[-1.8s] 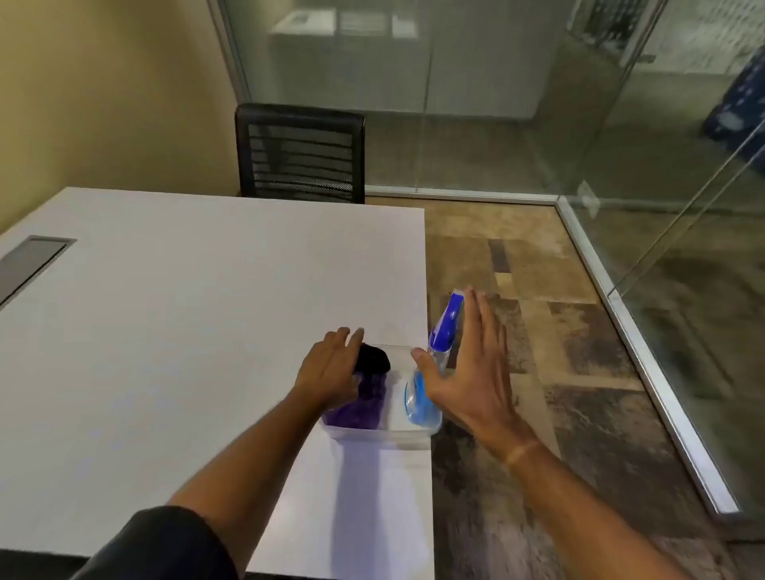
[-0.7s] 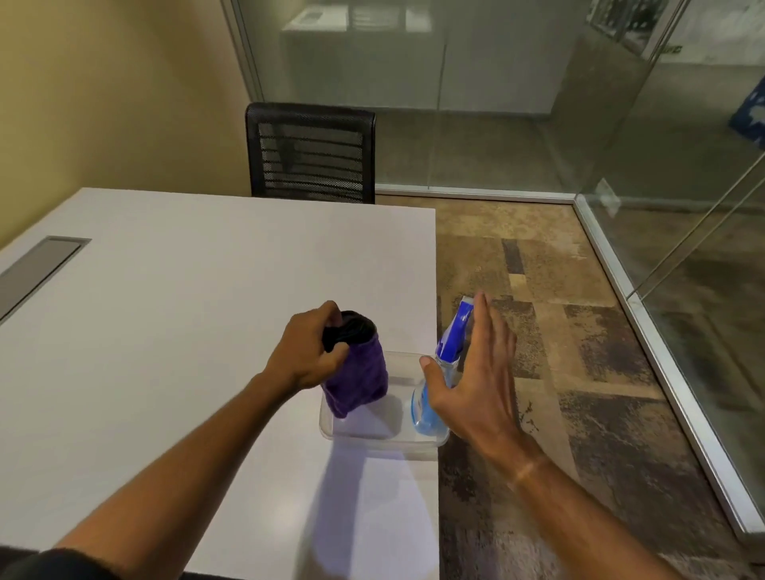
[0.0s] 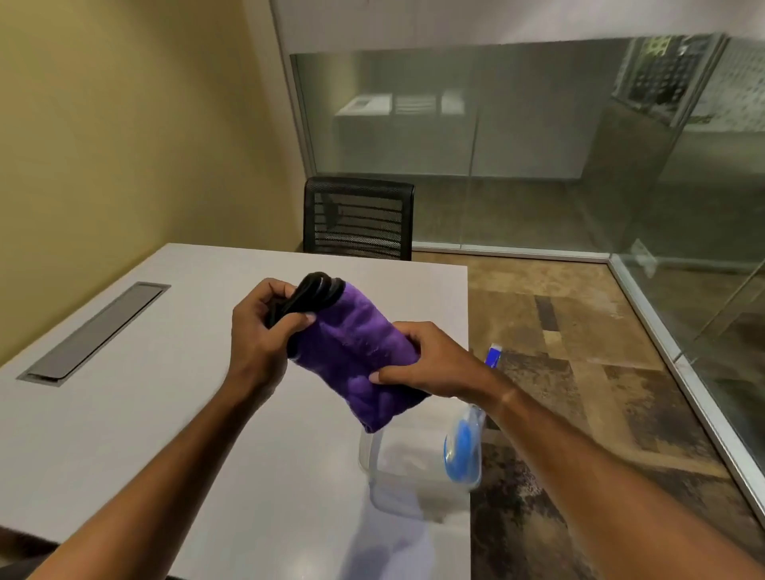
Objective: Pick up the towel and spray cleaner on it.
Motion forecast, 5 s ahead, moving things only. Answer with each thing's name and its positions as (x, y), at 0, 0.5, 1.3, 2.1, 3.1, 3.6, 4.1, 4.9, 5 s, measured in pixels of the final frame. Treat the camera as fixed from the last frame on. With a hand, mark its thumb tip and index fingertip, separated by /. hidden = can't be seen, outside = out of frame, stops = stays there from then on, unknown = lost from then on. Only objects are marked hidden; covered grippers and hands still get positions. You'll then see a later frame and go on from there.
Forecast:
purple towel with black trim: (356, 350) (374, 374) (366, 355) (357, 341) (364, 309) (359, 299) (354, 294) (354, 326) (354, 326)
spray bottle of blue cleaner: (466, 437) (466, 437) (466, 437) (466, 430) (468, 454) (498, 434) (476, 444) (452, 436) (452, 437)
left hand: (308, 315)/(304, 304) (341, 374)/(331, 277) (344, 344)/(350, 323) (333, 329)/(341, 313) (337, 276)/(351, 265) (322, 271)/(335, 266) (317, 267)/(329, 262) (318, 298)/(328, 293) (317, 299)/(327, 295)
right hand: (368, 373)/(369, 348) (401, 364)/(389, 356) (499, 293)/(496, 280) (447, 377)/(458, 361) (422, 375)/(407, 371) (471, 346)/(454, 333) (442, 358)/(433, 350) (434, 377)/(453, 371) (432, 378)/(451, 370)

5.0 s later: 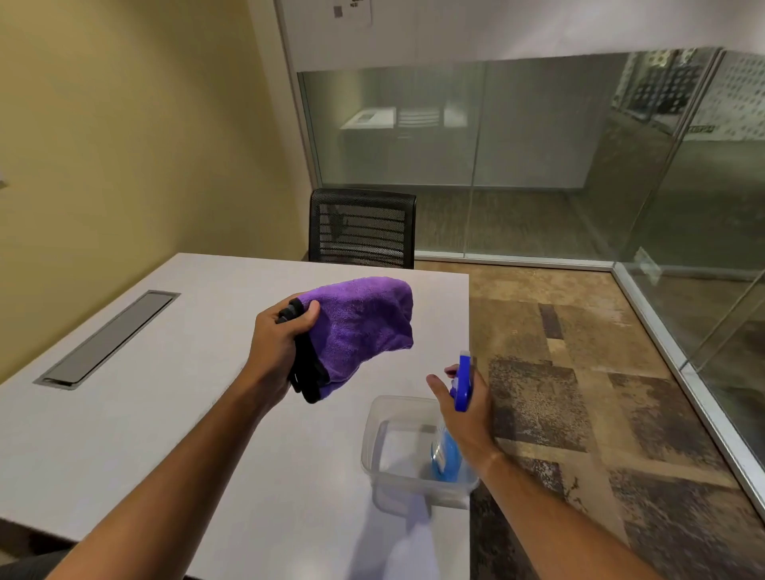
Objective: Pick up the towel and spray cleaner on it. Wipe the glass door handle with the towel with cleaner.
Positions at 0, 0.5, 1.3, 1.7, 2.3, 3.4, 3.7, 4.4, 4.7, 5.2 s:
purple towel with black trim: (354, 329) (359, 323) (424, 311) (520, 339) outside outside outside hidden hidden hidden
left hand: (320, 304)/(329, 299) (327, 296)/(335, 294) (374, 272)/(390, 275) (458, 302)/(474, 303) (688, 356)/(703, 355) outside outside outside outside outside
right hand: (429, 380)/(448, 372) (455, 419)/(475, 360) (471, 301)/(443, 290) (571, 320)/(529, 303) outside unknown

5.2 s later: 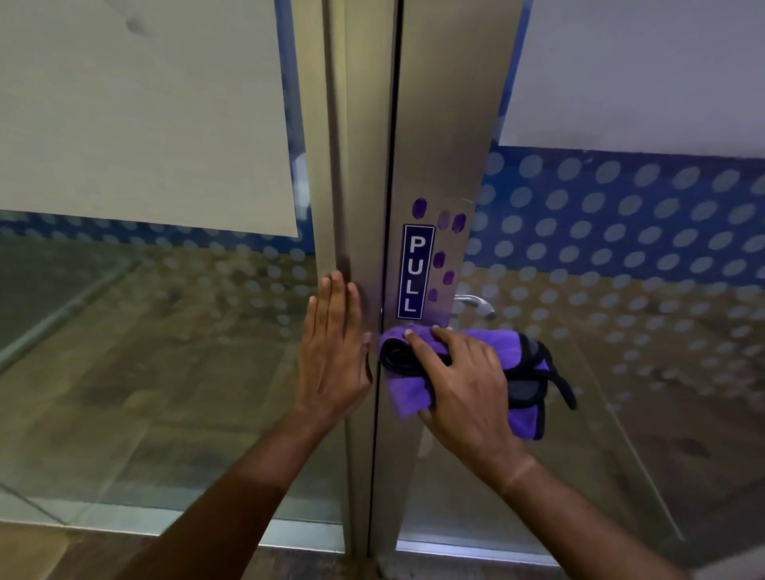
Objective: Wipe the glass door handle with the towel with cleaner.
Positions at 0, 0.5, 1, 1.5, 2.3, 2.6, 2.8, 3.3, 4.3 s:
purple towel with black trim: (460, 365) (469, 368) (481, 364) (489, 359) (477, 361) (479, 361) (476, 363) (478, 360) (462, 398)
left hand: (369, 331)/(350, 277) (363, 319)/(335, 275) stops
right hand: (419, 388)/(419, 334) (382, 386)/(405, 349) (432, 390)/(433, 343) (442, 390)/(439, 347) (423, 384)/(423, 343) (435, 388)/(447, 353) (413, 379)/(418, 341) (433, 396)/(436, 352) (502, 365)/(477, 353)

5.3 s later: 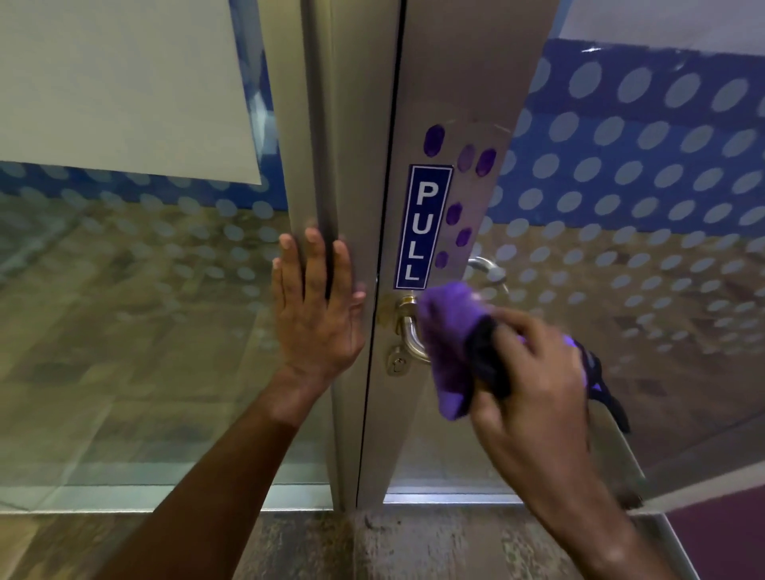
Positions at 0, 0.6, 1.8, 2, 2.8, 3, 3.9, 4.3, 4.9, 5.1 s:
purple towel with black trim: (469, 344) (491, 349) (506, 323) (521, 325) (525, 326) (518, 323) (584, 328) (525, 358) (468, 387) (454, 375)
right hand: (479, 371)/(475, 307) (474, 390)/(458, 330) (422, 356)/(418, 305) (431, 354)/(428, 301) (422, 337)/(423, 294) (411, 331)/(406, 295) (584, 275)/(584, 254) unknown

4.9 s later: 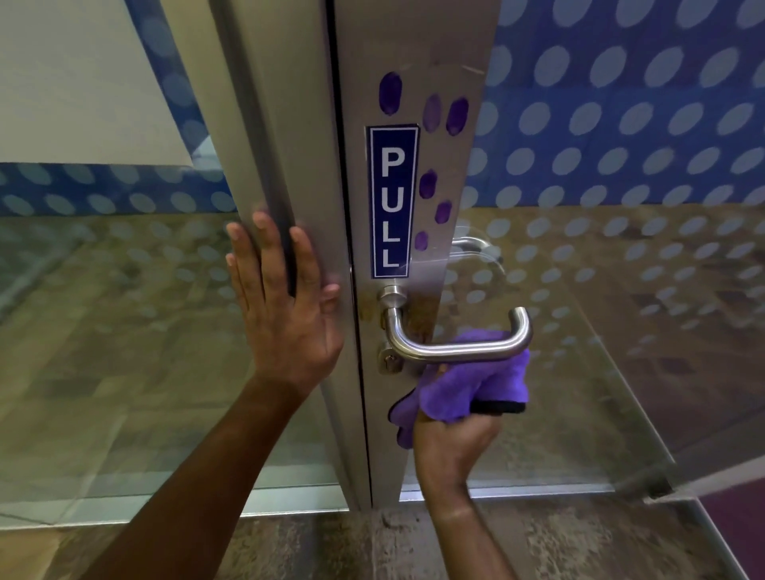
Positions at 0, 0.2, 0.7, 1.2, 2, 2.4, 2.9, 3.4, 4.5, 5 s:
purple towel with black trim: (466, 383) (451, 369) (440, 337) (481, 337) (461, 339) (458, 336) (457, 337) (452, 411) (413, 376) (418, 376)
right hand: (435, 372)/(454, 366) (412, 358)/(446, 336) (420, 349)/(436, 310) (447, 351)/(425, 318) (430, 342)/(429, 305) (420, 332)/(433, 295) (421, 333)/(428, 293) (444, 419)/(467, 369) (405, 349)/(423, 324) (403, 349)/(421, 328)

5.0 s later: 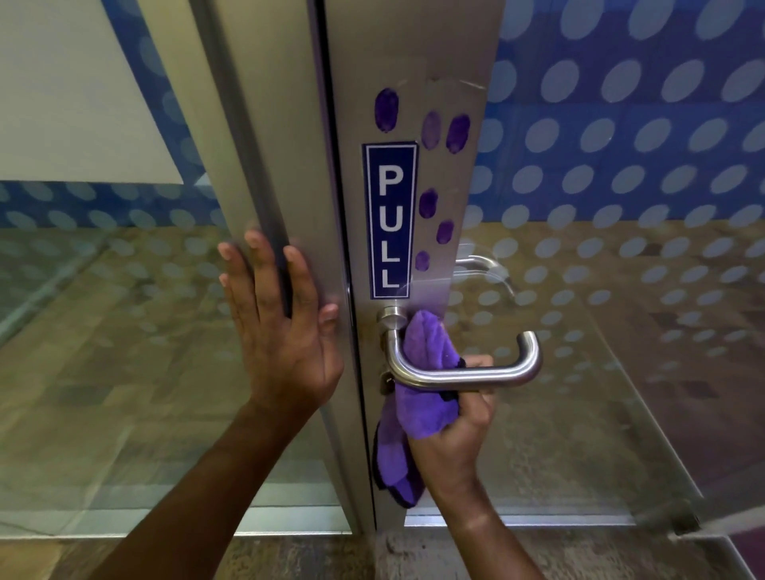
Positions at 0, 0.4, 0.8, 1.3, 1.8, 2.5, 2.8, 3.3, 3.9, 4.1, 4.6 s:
purple towel with black trim: (418, 403) (426, 400) (425, 414) (422, 420) (426, 430) (422, 397) (428, 413) (439, 432) (454, 495) (409, 485) (349, 389)
right hand: (404, 373)/(422, 352) (403, 369)/(442, 340) (419, 392)/(427, 383) (412, 393)/(429, 353) (423, 409)/(427, 391) (417, 365)/(440, 345) (415, 385)/(438, 354) (435, 418)/(440, 388) (441, 463)/(461, 435) (409, 504)/(426, 446) (369, 389)/(375, 372)

